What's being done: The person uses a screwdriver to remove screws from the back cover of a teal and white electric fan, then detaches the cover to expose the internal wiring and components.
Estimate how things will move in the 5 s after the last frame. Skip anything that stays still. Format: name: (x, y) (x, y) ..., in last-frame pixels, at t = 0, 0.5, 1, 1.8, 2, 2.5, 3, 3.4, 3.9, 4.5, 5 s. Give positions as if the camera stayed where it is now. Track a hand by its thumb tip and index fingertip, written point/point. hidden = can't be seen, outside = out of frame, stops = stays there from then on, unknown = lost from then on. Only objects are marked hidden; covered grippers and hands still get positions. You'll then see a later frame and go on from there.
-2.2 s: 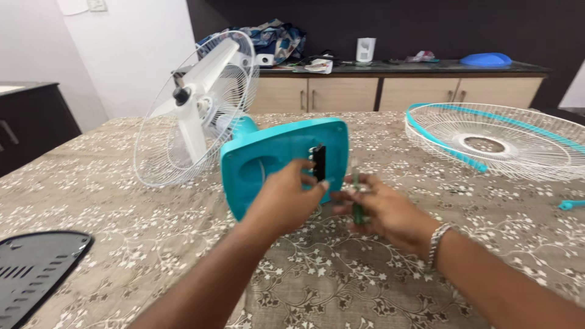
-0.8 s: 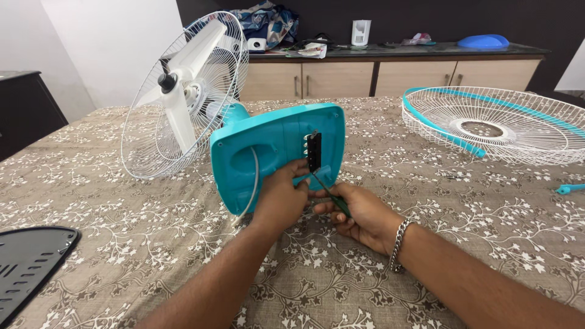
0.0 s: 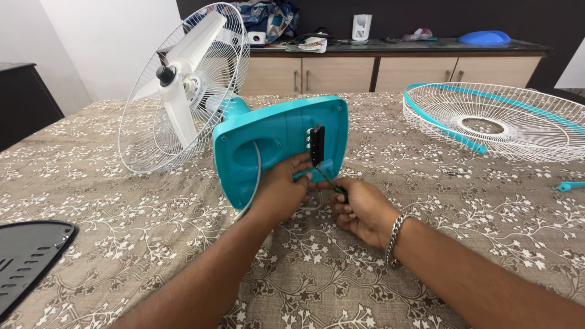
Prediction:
left hand: (306, 178)/(308, 153) (302, 178)/(305, 152) (318, 125)/(309, 118) (324, 143)/(312, 99) (324, 143)/(311, 102) stops
right hand: (338, 183)/(319, 189) (334, 185)/(332, 180) (339, 178)/(326, 190) (335, 180)/(327, 189) (333, 180)/(327, 189) (334, 179)/(328, 189) (331, 180)/(322, 188) (333, 180)/(331, 184) (326, 179)/(318, 183) (327, 176)/(319, 182) (324, 181)/(323, 182)

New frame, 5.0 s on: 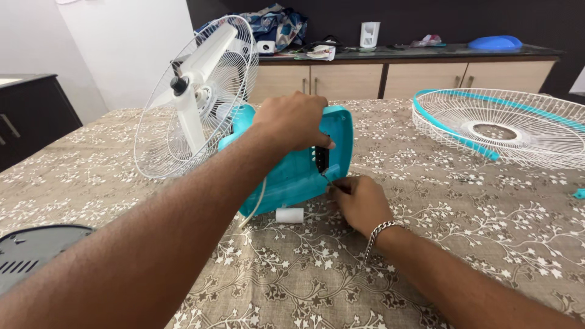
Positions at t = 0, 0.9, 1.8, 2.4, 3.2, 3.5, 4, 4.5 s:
green-handled screwdriver: (336, 187) (333, 187) (338, 198) (340, 199) (333, 191) (332, 189) (342, 203) (343, 204)

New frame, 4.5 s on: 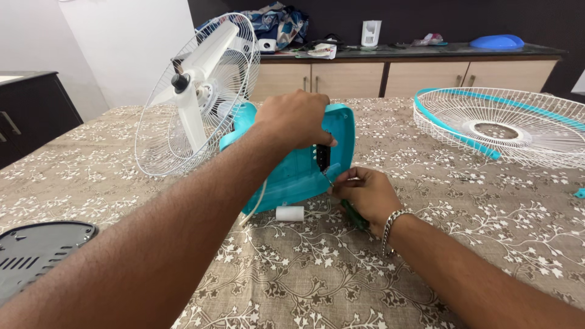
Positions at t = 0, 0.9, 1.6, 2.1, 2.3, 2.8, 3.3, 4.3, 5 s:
green-handled screwdriver: (345, 202) (336, 188) (354, 182) (353, 190) (352, 190) (352, 181) (348, 189) (351, 187) (350, 174)
left hand: (331, 149)/(316, 114) (332, 150)/(319, 113) (332, 150)/(316, 115) (333, 149)/(316, 114) (332, 149)/(317, 114) (332, 151)/(319, 115) (332, 150)/(318, 114) (336, 147)/(321, 105) (340, 174)/(329, 170)
right hand: (335, 191)/(338, 184) (333, 181)/(332, 190) (332, 195)/(337, 182) (331, 171)/(322, 186) (331, 171)/(324, 184) (326, 177)/(329, 183) (333, 169)/(323, 185) (326, 177)/(330, 180) (333, 181)/(333, 177)

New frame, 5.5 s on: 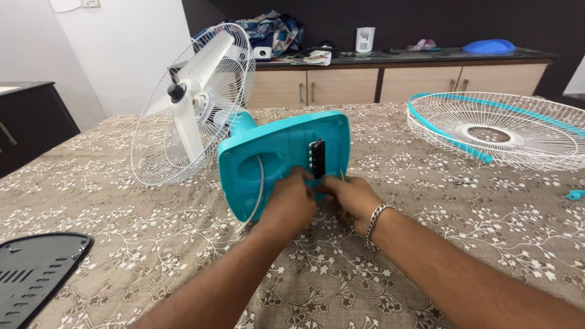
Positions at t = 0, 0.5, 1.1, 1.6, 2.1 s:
green-handled screwdriver: (345, 183) (347, 194) (355, 206) (318, 213) (303, 213)
small metal screw: hidden (318, 182) (324, 189) (278, 218) hidden
left hand: (310, 194)/(309, 178) (307, 197)/(302, 182) (321, 194)/(323, 182) (269, 227)/(268, 223) (61, 246)/(51, 247)
right hand: (326, 184)/(323, 189) (322, 183)/(326, 185) (332, 188)/(331, 195) (292, 205)/(290, 215) (276, 207)/(275, 214)

